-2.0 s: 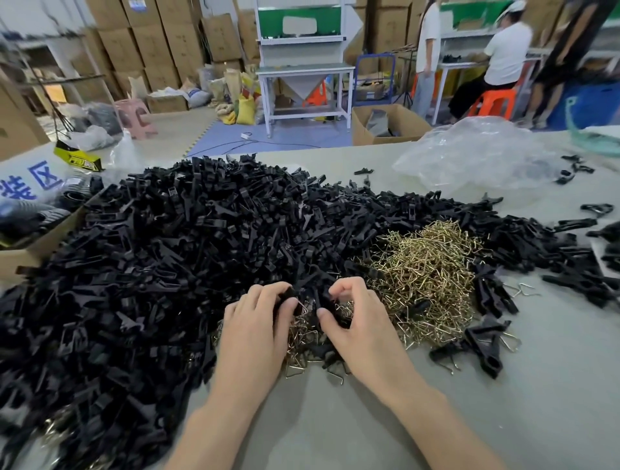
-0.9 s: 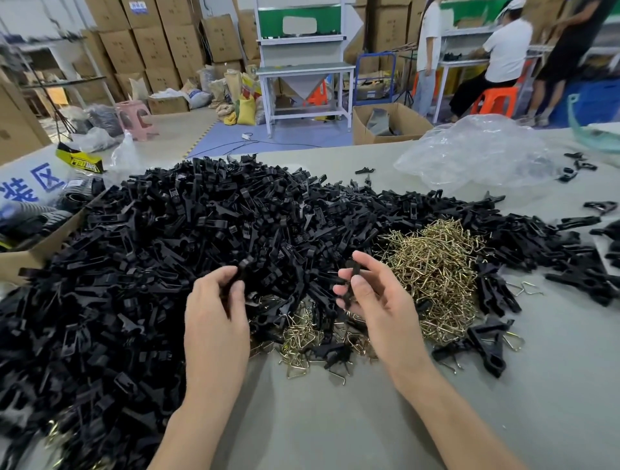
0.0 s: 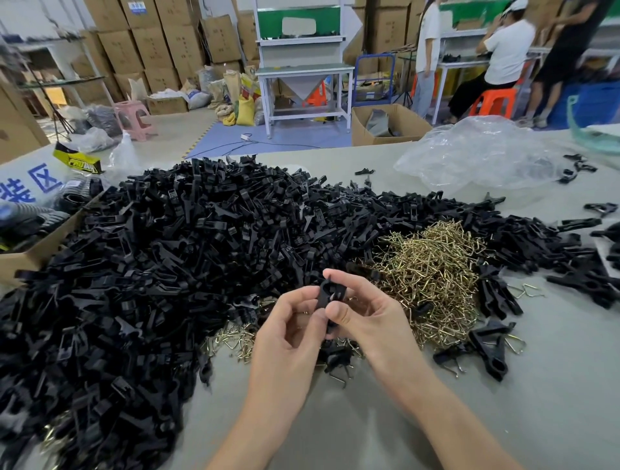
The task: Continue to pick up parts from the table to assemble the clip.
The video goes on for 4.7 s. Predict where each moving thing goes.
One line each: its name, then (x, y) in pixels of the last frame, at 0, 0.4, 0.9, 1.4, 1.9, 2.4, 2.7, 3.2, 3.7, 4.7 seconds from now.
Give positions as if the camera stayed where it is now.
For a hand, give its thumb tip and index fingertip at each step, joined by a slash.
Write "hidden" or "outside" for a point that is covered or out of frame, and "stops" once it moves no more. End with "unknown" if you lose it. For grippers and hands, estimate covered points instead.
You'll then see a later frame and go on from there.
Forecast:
black plastic clip piece: (335, 295) (328, 297) (329, 296) (329, 296) (328, 298) (339, 291) (341, 286) (359, 278) (352, 279) (320, 304)
black plastic clip half: (323, 298) (304, 298) (301, 296) (311, 293) (313, 295) (329, 293) hidden hidden hidden hidden
brass wire spring: hidden hidden hidden hidden hidden hidden hidden (291, 336) (294, 318) (301, 306)
left hand: (323, 310)/(324, 293) (304, 304)/(314, 285) (309, 298)/(301, 310) (303, 299)/(307, 291) (309, 301)/(312, 294) (318, 316)/(331, 294) (318, 312)/(327, 293) (294, 342)/(304, 322) (292, 307)/(301, 309) (289, 298)/(296, 315)
right hand: (323, 309)/(321, 274) (320, 313)/(321, 267) (324, 310)/(318, 275) (323, 310)/(319, 279) (322, 311)/(318, 280) (335, 301)/(327, 273) (334, 296)/(324, 285) (350, 294)/(346, 273) (340, 296)/(339, 274) (323, 315)/(311, 282)

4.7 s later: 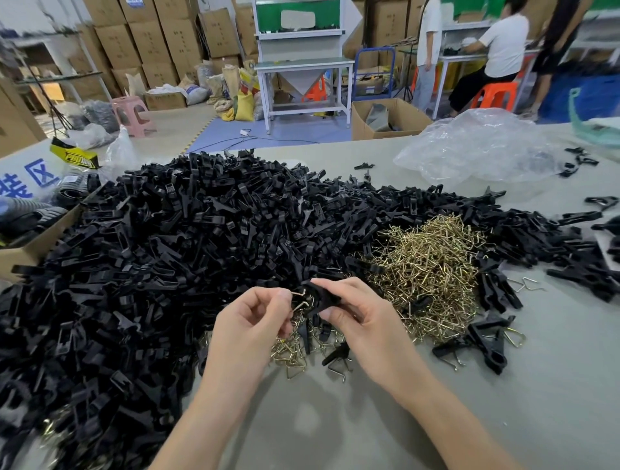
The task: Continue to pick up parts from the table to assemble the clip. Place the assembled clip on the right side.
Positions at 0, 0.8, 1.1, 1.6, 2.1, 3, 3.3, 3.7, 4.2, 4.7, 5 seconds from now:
black plastic clip piece: (319, 298) (316, 307) (314, 312) (312, 309) (313, 304) (313, 314) (376, 324) outside hidden hidden hidden
brass wire spring: (299, 300) (309, 310) hidden hidden hidden hidden hidden hidden hidden hidden hidden
left hand: (287, 292)/(294, 309) (307, 303)/(325, 298) (301, 295)/(331, 284) (299, 295)/(328, 277) (294, 300)/(322, 276) (300, 293)/(329, 292) (365, 342)/(371, 323) outside/(588, 329) (570, 320)/(548, 292) (263, 340)/(247, 308) (267, 315)/(252, 292)
right hand: (322, 309)/(309, 276) (326, 315)/(316, 296) (323, 315)/(312, 298) (325, 305)/(313, 292) (327, 299)/(309, 287) (321, 307)/(309, 286) (374, 323)/(368, 293) outside outside (355, 322)/(340, 294) (319, 296)/(318, 279)

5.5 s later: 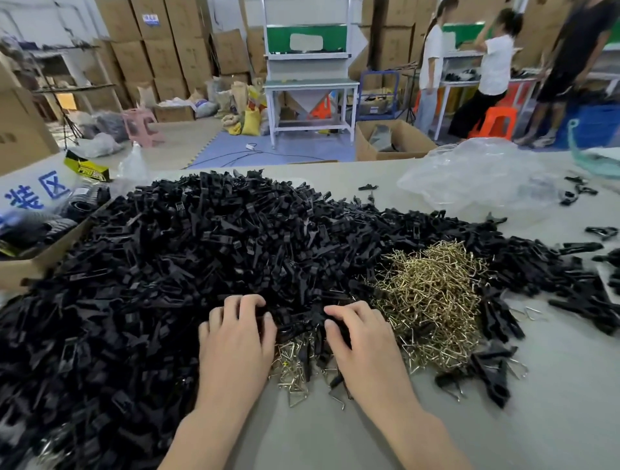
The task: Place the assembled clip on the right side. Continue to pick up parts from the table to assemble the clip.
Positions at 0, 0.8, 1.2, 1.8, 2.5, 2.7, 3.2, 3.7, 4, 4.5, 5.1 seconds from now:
black plastic clip piece: hidden (333, 304) (343, 302) (328, 305) (321, 311) (318, 313) (317, 317) (320, 313) (341, 296) (336, 298) (318, 313)
black plastic clip half: hidden (267, 305) (301, 309) (303, 317) (297, 312) (301, 313) (302, 308) hidden hidden hidden hidden
brass wire spring: hidden hidden hidden hidden hidden hidden hidden hidden hidden (284, 366) (286, 319)
left hand: (266, 320)/(259, 309) (268, 317)/(267, 303) (294, 318)/(304, 302) (291, 318)/(292, 325) (294, 321)/(301, 293) (297, 320)/(305, 297) (301, 324)/(306, 326) (304, 334)/(319, 313) (302, 366)/(304, 360) (294, 368)/(284, 363) (280, 323)/(285, 319)
right hand: (327, 321)/(322, 307) (335, 311)/(331, 300) (347, 301)/(343, 279) (324, 321)/(320, 290) (318, 324)/(312, 296) (315, 326)/(309, 300) (312, 331)/(310, 303) (310, 329)/(301, 307) (333, 311)/(327, 287) (332, 314)/(334, 300) (320, 326)/(321, 300)

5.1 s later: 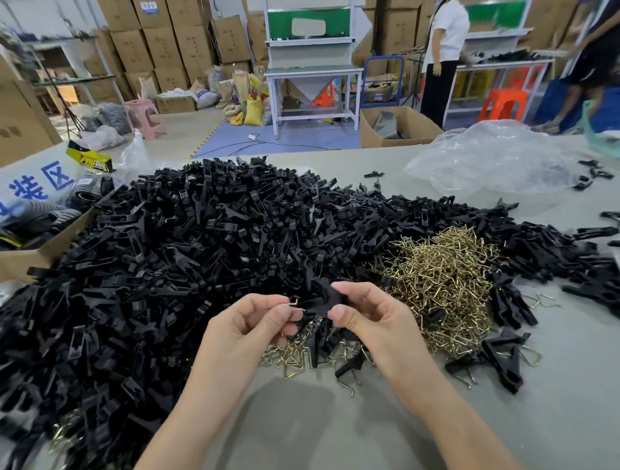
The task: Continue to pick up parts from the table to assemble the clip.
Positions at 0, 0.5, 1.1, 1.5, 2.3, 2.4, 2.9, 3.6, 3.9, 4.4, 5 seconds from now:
black plastic clip piece: (326, 299) (321, 307) (320, 320) (318, 321) (316, 324) (316, 322) (317, 322) (315, 320) (311, 320) (311, 324) (338, 323)
brass wire spring: (294, 305) (294, 311) (306, 328) (304, 329) (307, 329) (308, 330) hidden hidden hidden hidden hidden
left hand: (288, 310)/(293, 306) (290, 315)/(298, 320) (304, 319)/(304, 333) (300, 321)/(303, 334) (314, 321)/(302, 341) (311, 323)/(315, 335) (319, 320)/(323, 314) (296, 314)/(322, 296) (296, 314)/(314, 304) (300, 304)/(315, 305) (321, 321)/(328, 311)
right hand: (329, 312)/(330, 287) (329, 311)/(322, 286) (326, 321)/(314, 302) (324, 321)/(311, 299) (321, 321)/(311, 306) (323, 320)/(311, 301) (327, 325)/(317, 307) (325, 318)/(311, 297) (324, 318)/(311, 303) (326, 321)/(312, 307) (347, 315)/(338, 297)

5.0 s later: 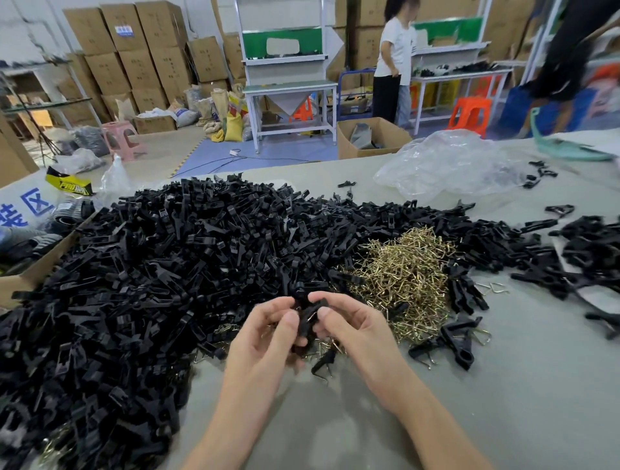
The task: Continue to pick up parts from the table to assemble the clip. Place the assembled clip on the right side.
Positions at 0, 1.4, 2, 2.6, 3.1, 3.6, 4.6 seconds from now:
left hand: (291, 316)/(299, 308) (243, 348)/(230, 327) (257, 331)/(244, 313) (277, 310)/(282, 288) (274, 317)/(280, 278) (263, 308)/(264, 285) (283, 308)/(282, 290)
right hand: (317, 311)/(308, 295) (378, 337)/(367, 315) (318, 310)/(300, 299) (305, 300)/(303, 277) (322, 284)/(314, 286) (316, 301)/(319, 292) (300, 317)/(299, 283)

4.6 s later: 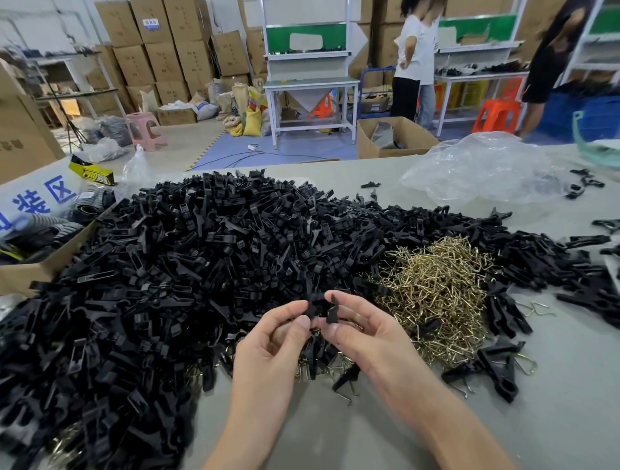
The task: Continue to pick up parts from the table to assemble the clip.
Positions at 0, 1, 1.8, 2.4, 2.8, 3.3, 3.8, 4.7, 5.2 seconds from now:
black plastic clip piece: (332, 310) (321, 313) (349, 307) (348, 308) (318, 333) (328, 313) (320, 318) stops
brass wire spring: hidden hidden hidden (286, 336) (292, 318) (296, 319) stops
left hand: (307, 319)/(307, 300) (311, 326)/(314, 318) (299, 363)/(289, 337) (280, 337)/(288, 336) (286, 325)/(294, 304) (291, 322)/(298, 319) (294, 324)/(296, 325) (297, 325)/(296, 325) (300, 325)/(296, 325)
right hand: (325, 330)/(324, 292) (317, 332)/(319, 295) (352, 304)/(344, 288) (351, 303)/(342, 289) (316, 323)/(305, 312) (336, 312)/(325, 292) (323, 327)/(320, 304) stops

